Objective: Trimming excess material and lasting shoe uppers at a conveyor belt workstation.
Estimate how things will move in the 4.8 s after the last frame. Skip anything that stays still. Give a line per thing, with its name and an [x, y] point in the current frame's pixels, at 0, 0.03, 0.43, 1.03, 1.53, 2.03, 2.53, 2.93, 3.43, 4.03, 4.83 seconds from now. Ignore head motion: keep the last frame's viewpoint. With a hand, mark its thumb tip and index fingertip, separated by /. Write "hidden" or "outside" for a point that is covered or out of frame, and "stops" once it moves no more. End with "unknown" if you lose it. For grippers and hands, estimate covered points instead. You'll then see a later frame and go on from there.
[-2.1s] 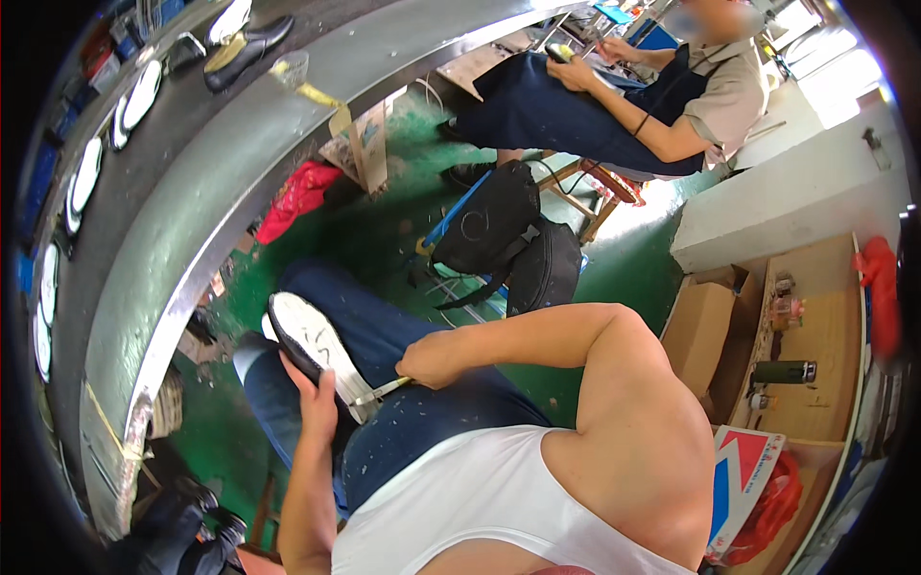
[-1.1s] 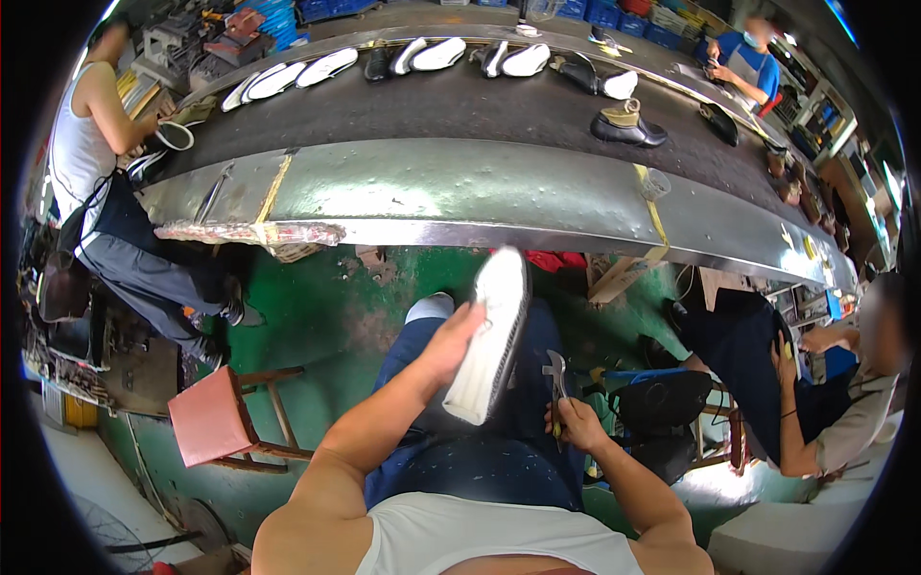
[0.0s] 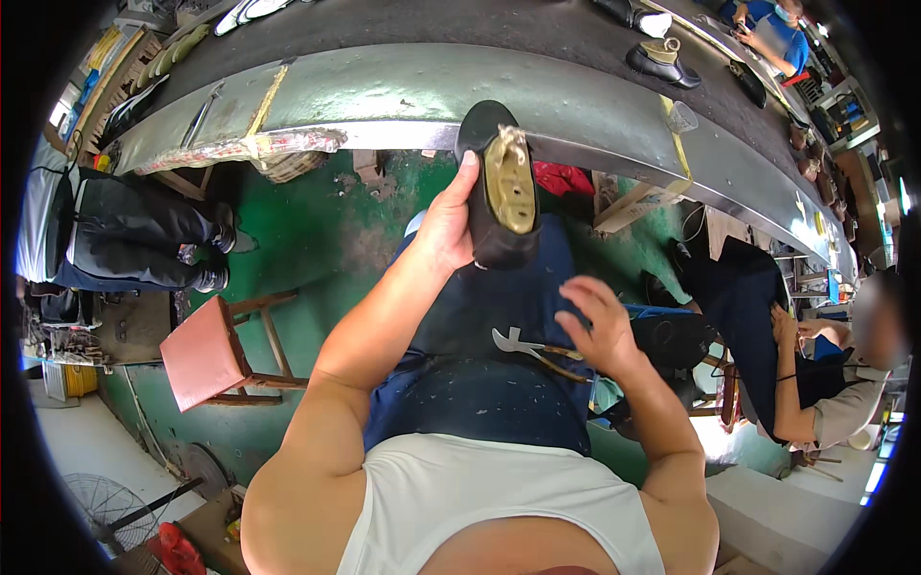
black lace-up shoe on an olive last: [498, 184] [497, 183] [501, 174] [510, 207] [498, 291] [517, 287] [545, 201] [623, 54] [658, 64] stops
black shoe with white insole: outside outside outside outside outside outside outside outside outside outside [444, 67]
black shoe with white insole: outside outside outside outside outside outside outside outside outside outside [390, 44]
left hand: [458, 153]/[511, 160] [460, 151]/[512, 158] [469, 139]/[522, 147] [498, 213]/[501, 194] [485, 257]/[489, 260] [490, 251]/[488, 252] [521, 230]/[494, 176] [475, 150]/[482, 138] outside outside [434, 91]/[419, 42]
right hand: [560, 319]/[567, 290] [559, 312]/[567, 280] [516, 256]/[533, 189] [555, 205]/[512, 203] [520, 263]/[488, 270] [527, 262]/[500, 268] [556, 267]/[557, 204] [629, 69]/[634, 69] [583, 71]/[588, 77] [572, 70]/[578, 70] [533, 294]/[539, 276]

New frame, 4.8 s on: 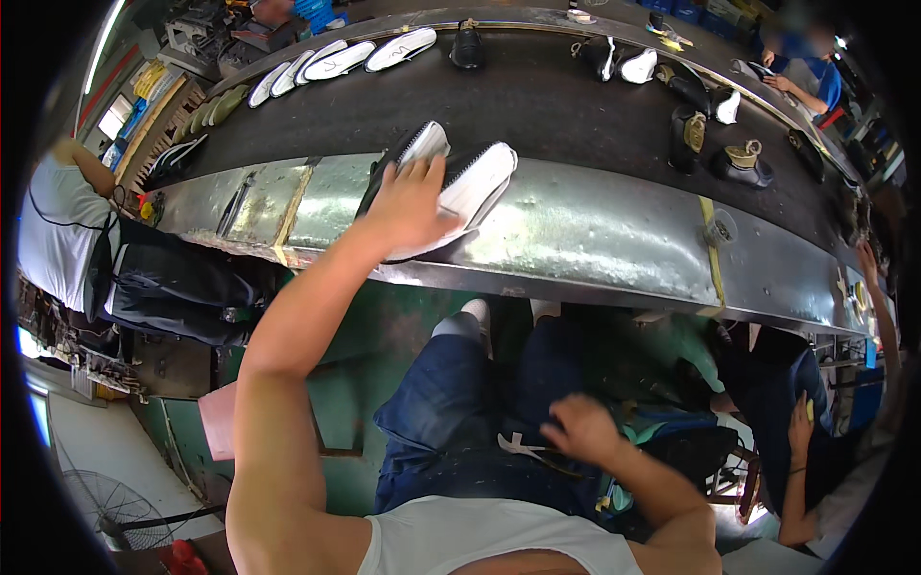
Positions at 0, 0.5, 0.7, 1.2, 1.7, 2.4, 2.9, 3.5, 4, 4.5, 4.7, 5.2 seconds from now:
metal lasting pliers: [532, 451] [583, 432] [597, 377] [573, 365] [549, 356] [581, 414] [573, 415] [566, 394] [576, 414] [577, 391] [581, 395] [560, 431]
black shoe with white insole: [463, 197] [480, 242] [499, 393] [515, 429] [529, 436] [535, 434] [533, 433] [527, 429] [527, 428] [529, 417] [531, 421] [539, 412]
black shoe with white insole: [407, 161] [400, 190] stops
left hand: [455, 222]/[437, 160] [525, 230]/[514, 154] [511, 370]/[491, 294] [504, 408]/[529, 354] [552, 405]/[553, 355] [543, 422]/[559, 363] [540, 399]/[552, 357] [537, 387]/[548, 359] [537, 379]/[545, 353] [515, 403]/[522, 376] [510, 424]/[528, 382] [521, 451]/[507, 398]
right hand: [549, 427]/[557, 411] [575, 482]/[578, 458] [565, 444]/[568, 417] [545, 430]/[551, 405] [571, 402]/[567, 375] [571, 466]/[566, 457] [569, 455]/[557, 450] [561, 435]/[566, 428] [570, 452]/[576, 446] [549, 429]/[567, 422] [553, 438]/[569, 425] [575, 463]/[575, 433]

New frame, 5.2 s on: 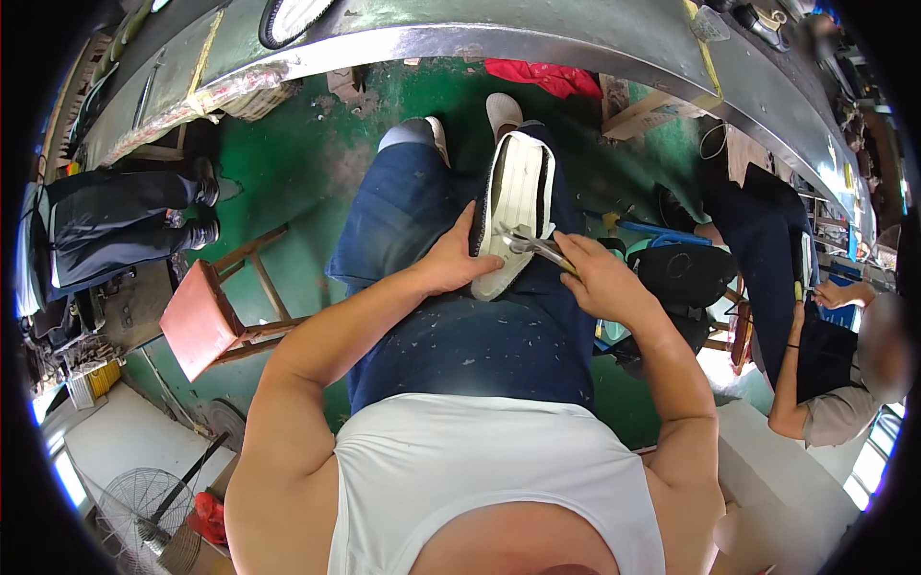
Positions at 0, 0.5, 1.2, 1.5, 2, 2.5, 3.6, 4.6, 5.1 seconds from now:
metal lasting pliers: [538, 247] [515, 255] [561, 184] [552, 203] [581, 223] [542, 219] [523, 230] [530, 241] [513, 238]
black shoe with white insole: [514, 213] [509, 208] [508, 204] [510, 200] [493, 175] [495, 214] stops
left hand: [498, 265]/[473, 204] [469, 198]/[474, 196] [507, 223]/[516, 183] [498, 266]/[476, 193] [536, 140]/[523, 106] [478, 147]/[508, 170] [503, 171]/[504, 170] [526, 188]/[522, 190] [505, 186]/[510, 184]
right hand: [566, 272]/[562, 234] [528, 281]/[536, 268] [558, 222]/[566, 222] [552, 225]/[558, 234] [565, 251]/[563, 242] [544, 246]/[543, 247] [517, 245]/[508, 255] [552, 266]/[552, 235] [528, 261]/[533, 249]

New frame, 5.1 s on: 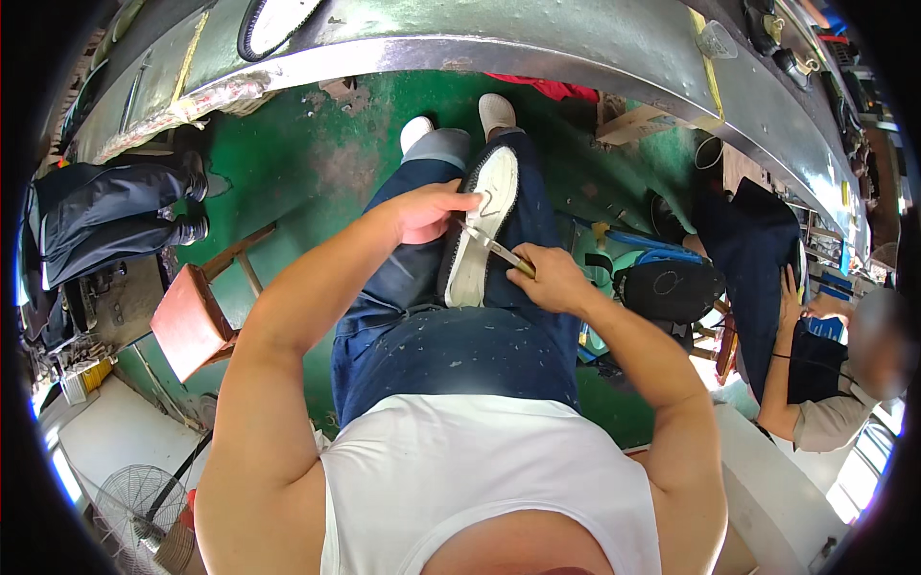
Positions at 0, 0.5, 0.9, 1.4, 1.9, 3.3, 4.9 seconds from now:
metal lasting pliers: [497, 249] [508, 281] [504, 294] [497, 319] [501, 271] [538, 244] [570, 193]
black shoe with white insole: [481, 227] [490, 228] [489, 232] [486, 228] [478, 220] outside hidden
black shoe with white insole: [278, 24] [278, 24] [278, 24] [278, 24] [278, 24] [290, 8] [457, 245]
left hand: [489, 198]/[496, 193] [498, 214]/[494, 190] [491, 244]/[478, 192] [477, 248]/[456, 196] [462, 294]/[443, 208] outside [468, 208]/[473, 145]
right hand: [511, 273]/[517, 260] [527, 301]/[535, 282] [527, 318]/[529, 300] [535, 331]/[533, 323] [505, 289]/[516, 289] [538, 257]/[522, 270] [551, 243]/[543, 223]

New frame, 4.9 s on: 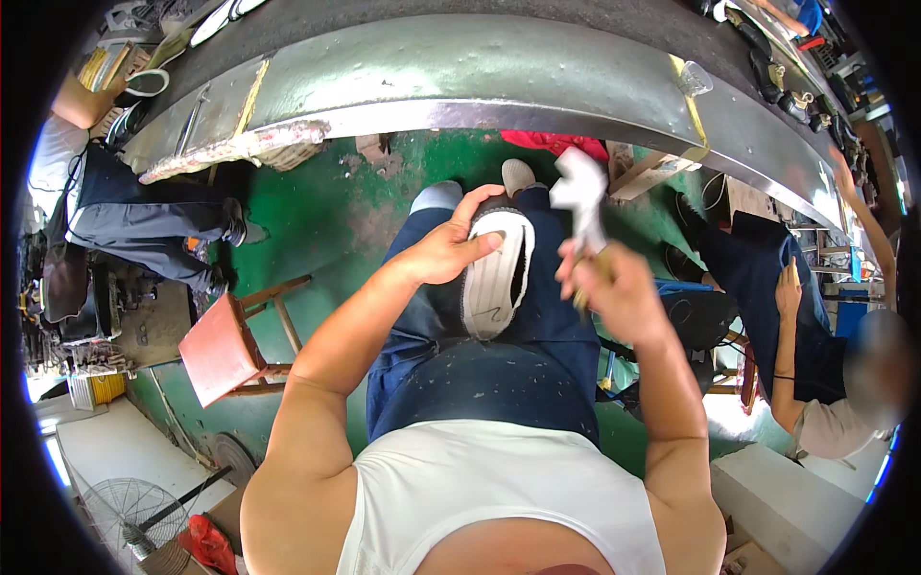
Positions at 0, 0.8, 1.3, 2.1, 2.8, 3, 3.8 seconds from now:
metal lasting pliers: [587, 223] [552, 271] [530, 245] [593, 250] [553, 178] [557, 228] [543, 289]
black shoe with white insole: [497, 269] [508, 270] [494, 266] [531, 299] [513, 265] [512, 264] [531, 263]
left hand: [504, 241]/[507, 191] [511, 244]/[512, 182] [495, 210]/[495, 184] [519, 334]/[530, 267] [504, 262]/[489, 221] [491, 231]/[497, 216] [504, 299]/[504, 244]
right hand: [574, 263]/[566, 251] [540, 286]/[529, 289] [526, 268]/[530, 274] [562, 284]/[562, 262] [544, 201]/[543, 206] [524, 247]/[546, 240] [564, 311]/[561, 278]

